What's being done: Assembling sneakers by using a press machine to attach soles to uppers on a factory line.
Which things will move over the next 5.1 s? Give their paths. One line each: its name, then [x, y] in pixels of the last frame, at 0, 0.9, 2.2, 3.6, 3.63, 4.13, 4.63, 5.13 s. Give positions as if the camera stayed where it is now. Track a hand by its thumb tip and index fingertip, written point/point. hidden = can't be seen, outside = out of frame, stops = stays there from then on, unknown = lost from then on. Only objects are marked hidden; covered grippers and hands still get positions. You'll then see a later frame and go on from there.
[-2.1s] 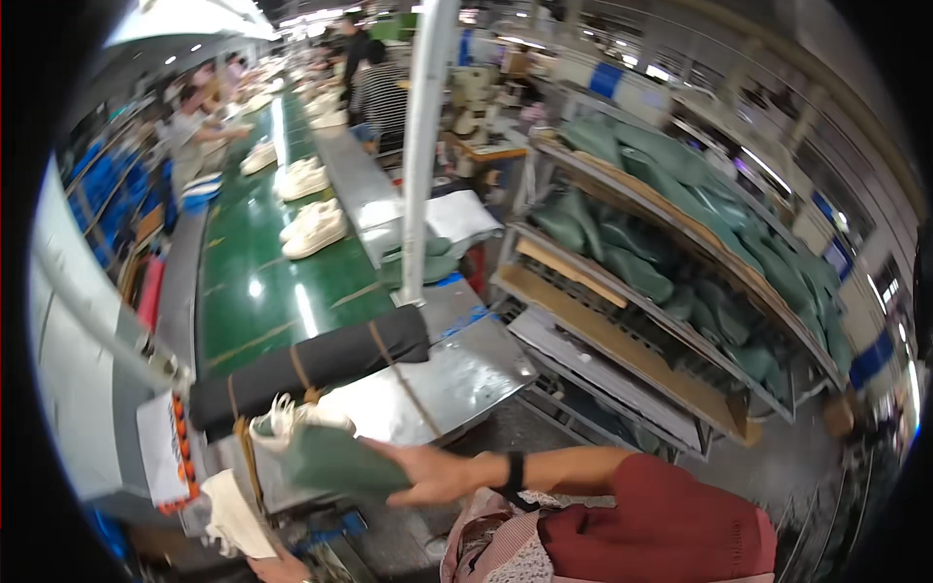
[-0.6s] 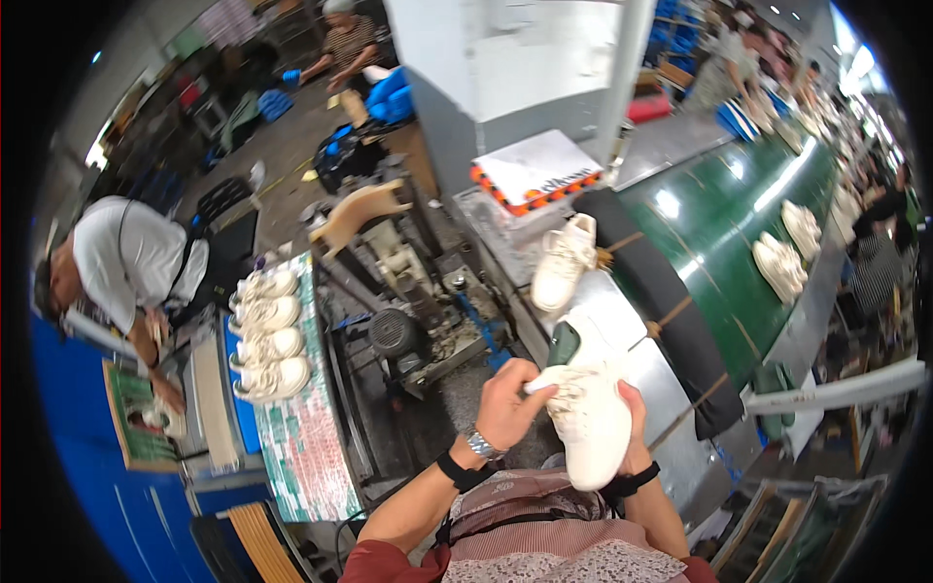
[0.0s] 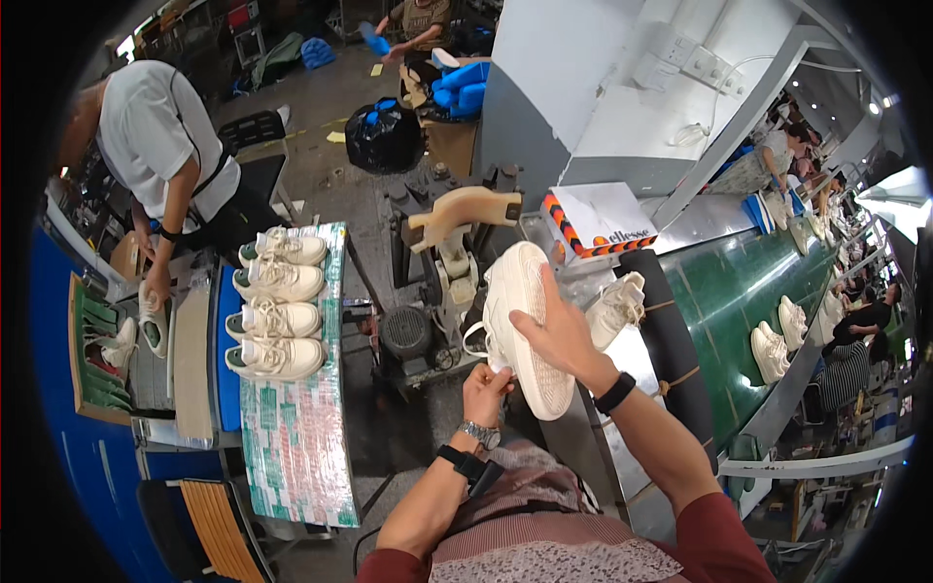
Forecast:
cream sneaker: [525, 329] [518, 344] [550, 329] [537, 373] [536, 382] [451, 470] [496, 468] [531, 466]
green shoe last: hidden hidden hidden [518, 302] [520, 305] [470, 327] [710, 505] hidden
left hand: [506, 366]/[501, 375] [483, 355]/[524, 334] [511, 345]/[555, 338] [512, 446]/[486, 409] [510, 450]/[486, 413] [443, 497]/[444, 461] [460, 466]/[460, 448] [517, 493]/[524, 469]
right hand: [519, 316]/[554, 267] [493, 349]/[535, 282] [504, 236]/[524, 260] [517, 318]/[543, 287] [509, 327]/[534, 290] [462, 341]/[459, 330] [662, 549]/[715, 519] outside

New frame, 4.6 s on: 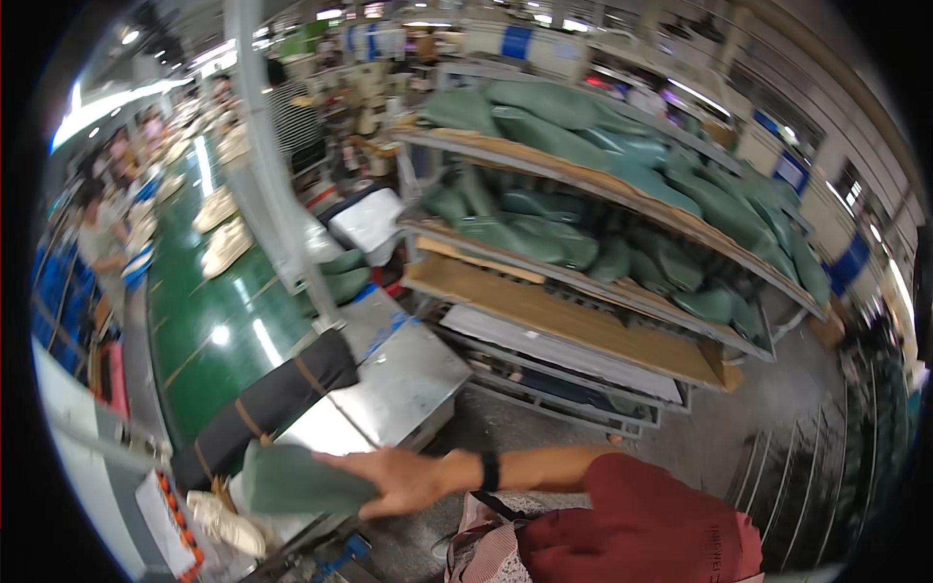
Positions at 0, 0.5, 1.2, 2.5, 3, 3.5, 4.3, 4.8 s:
cream sneaker: [226, 523] [226, 523] [226, 523] [234, 515] [191, 374] [212, 369] [212, 332] [228, 322]
cream sneaker: [413, 581] [399, 541] [248, 491] [265, 492] [223, 372] [238, 367] [236, 338] [246, 337]
left hand: outside [426, 557]/[403, 552] [337, 555]/[327, 563] [485, 562]/[498, 559] [457, 569]/[469, 571] [469, 582]/outside outside [480, 578]/[493, 581]
right hand: [377, 513]/[323, 449] [660, 303]/[666, 291] [360, 460]/[343, 444] [222, 486]/[231, 482] [205, 394]/[205, 393] [253, 400]/[253, 388] [224, 316]/[228, 317] [243, 304]/[250, 308]

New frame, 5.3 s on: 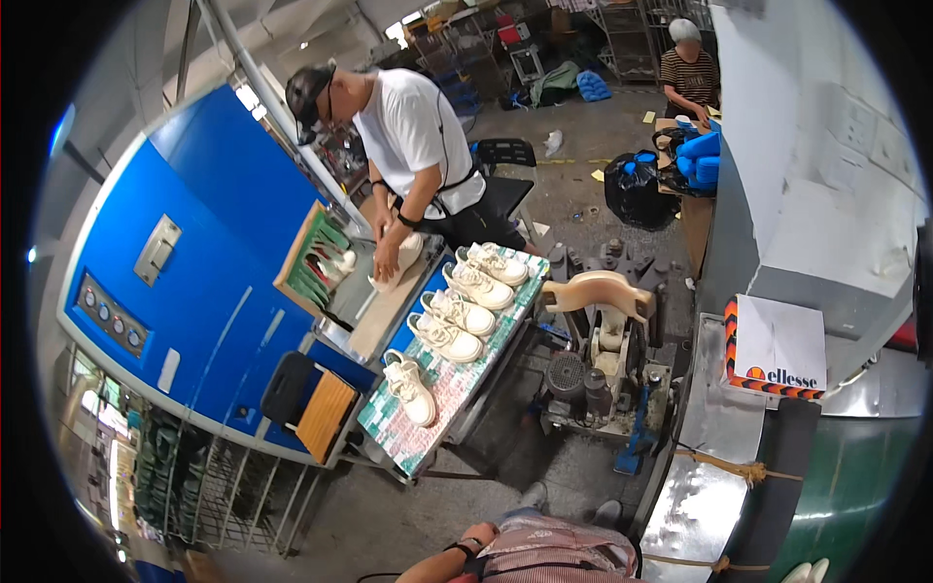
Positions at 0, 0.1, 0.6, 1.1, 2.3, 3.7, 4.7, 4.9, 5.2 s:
cream sneaker: [478, 286] [478, 286] [478, 286] [478, 286] [478, 286] [493, 282] [600, 528] [648, 547] [673, 544]
cream sneaker: [494, 264] [494, 264] [494, 264] [494, 264] [494, 264] [508, 262] [623, 562] [662, 582] outside
green shoe last: hidden hidden [442, 265] [442, 265] [442, 265] [476, 256] [631, 506] [688, 532] [710, 531]
green shoe last: hidden hidden [455, 247] [455, 247] [455, 247] [484, 240] [655, 525] [702, 554] [714, 566]
left hand: [502, 532]/[500, 531] [500, 535]/[498, 534] [466, 516]/[467, 519] [456, 502]/[456, 508] [450, 502]/[447, 509] [472, 534]/[470, 542] [440, 501]/[434, 503] [478, 494]/[475, 493] [612, 545]/[633, 515]
right hand: [800, 563]/[814, 558] [761, 532]/[767, 526] [450, 385]/[449, 349] [504, 435]/[510, 426] [472, 339]/[466, 316] [488, 271]/[499, 263] [609, 538]/[625, 555] [662, 554]/[669, 566] [679, 571]/[702, 567]

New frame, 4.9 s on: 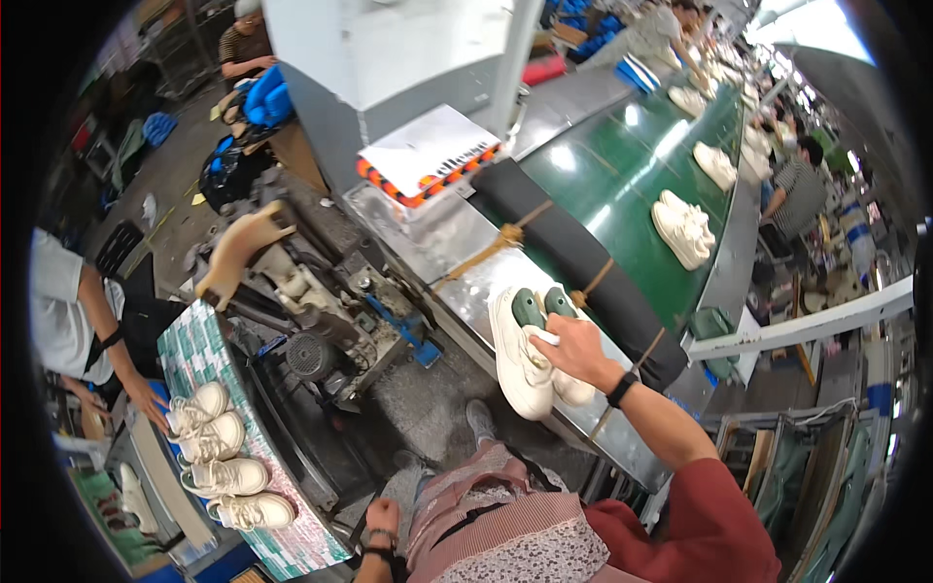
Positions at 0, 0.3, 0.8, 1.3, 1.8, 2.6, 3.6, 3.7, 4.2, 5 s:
cream sneaker: [522, 354] [532, 331] [532, 332] [495, 396] [428, 428] [356, 345] [337, 354] [336, 358] [336, 360] [342, 321]
green shoe last: [526, 309] [541, 293] [529, 289] [467, 349] [406, 371] hidden hidden hidden hidden hidden
green shoe last: [558, 303] [581, 301] [583, 313] stops
left hand: [397, 501]/[396, 504] [504, 391]/[481, 362] [528, 360]/[510, 344] [510, 432]/[477, 400] [473, 428]/[438, 394] [374, 361]/[336, 342] [344, 377]/[377, 342] [343, 381]/[376, 346] [359, 372]/[387, 344] [398, 330]/[432, 305]
right hand: [536, 342]/[554, 340] [566, 335]/[575, 313] [591, 304]/[597, 287] [476, 314]/[476, 322] [421, 319]/[417, 320] [357, 328]/[372, 266] [330, 347]/[350, 289] [329, 348]/[350, 289] [331, 345]/[346, 292] [362, 327]/[344, 258]

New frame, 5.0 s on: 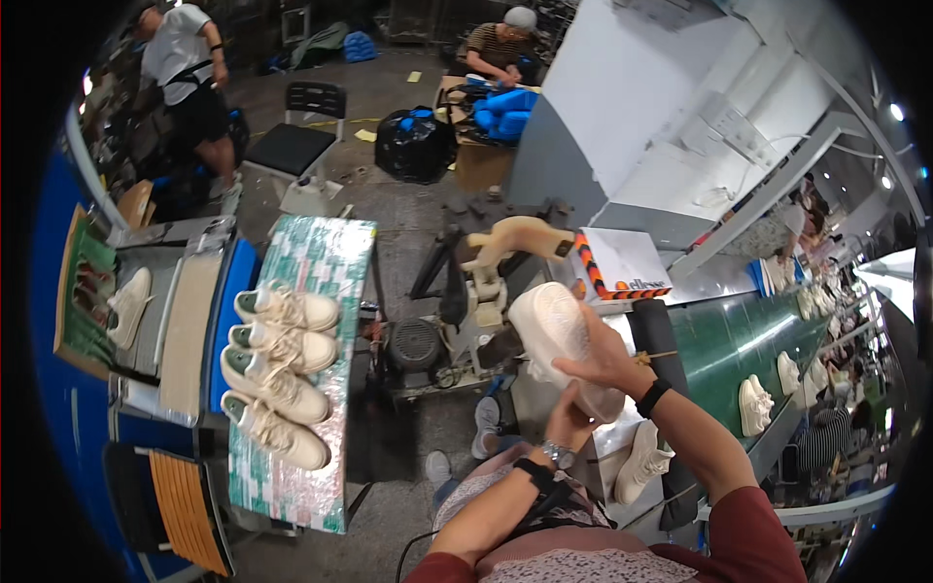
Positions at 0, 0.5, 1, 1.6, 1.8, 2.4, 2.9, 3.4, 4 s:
cream sneaker: [564, 350] [573, 354] [574, 367] [480, 495] [466, 473] [650, 390] stops
cream sneaker: [641, 462] [641, 462] [641, 462] [641, 462] [641, 462] [641, 462] [625, 445] [599, 427] [559, 346]
green shoe last: hidden hidden hidden [513, 361] [558, 372] outside hidden hidden hidden
left hand: [566, 379]/[592, 375] [533, 376]/[561, 356] [536, 377]/[559, 367] [441, 500]/[420, 493] [444, 461]/[422, 459] [630, 414]/[626, 400] [624, 423]/[616, 425] [570, 405]/[578, 407] [516, 348]/[544, 343]
right hand: [563, 362]/[580, 303] [557, 371]/[577, 330] [563, 382]/[590, 341] [522, 368]/[488, 365] [566, 439]/[568, 364] outside [650, 579]/outside [606, 411]/[622, 389] [530, 329]/[576, 281]

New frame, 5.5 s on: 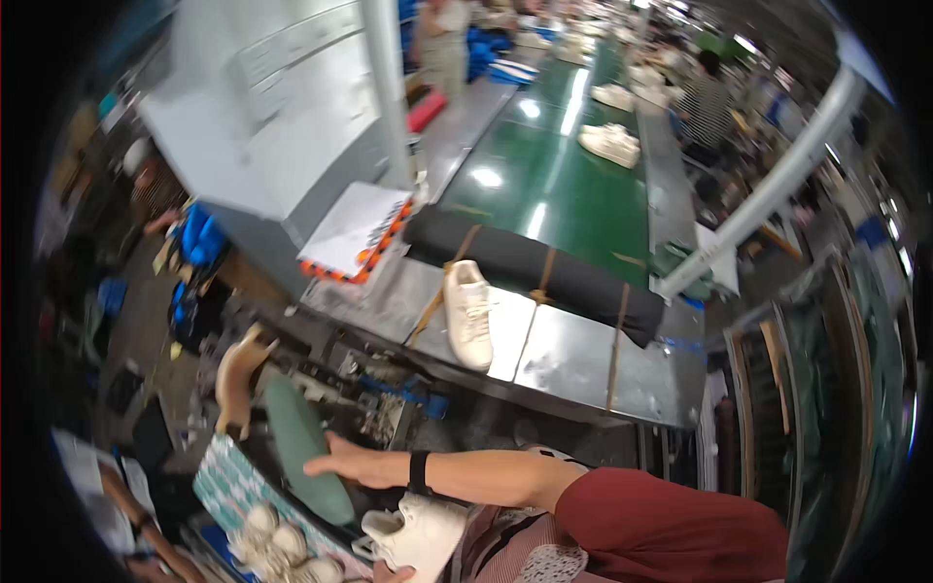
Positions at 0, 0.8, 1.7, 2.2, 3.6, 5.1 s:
cream sneaker: [468, 313] [468, 313] [460, 313] [466, 307] [543, 186] [543, 186]
cream sneaker: [418, 538] [492, 319] [515, 316] [511, 325] [560, 204] [560, 204]
cream sneaker: [249, 536] [249, 536] [249, 536] [249, 536] [234, 539] [484, 345]
cream sneaker: [274, 557] [274, 557] [274, 557] [274, 557] [277, 555] [359, 394]
left hand: [407, 560]/[389, 543] [495, 355]/[486, 333] [477, 547]/[474, 555] [486, 500]/[477, 510] [270, 549]/[268, 552] [359, 421]/[342, 415]
right hand: [315, 459]/[304, 440] [737, 467]/[738, 464] [505, 297]/[494, 281] [501, 294]/[488, 291] [254, 535]/[244, 532] [346, 377]/[332, 327]

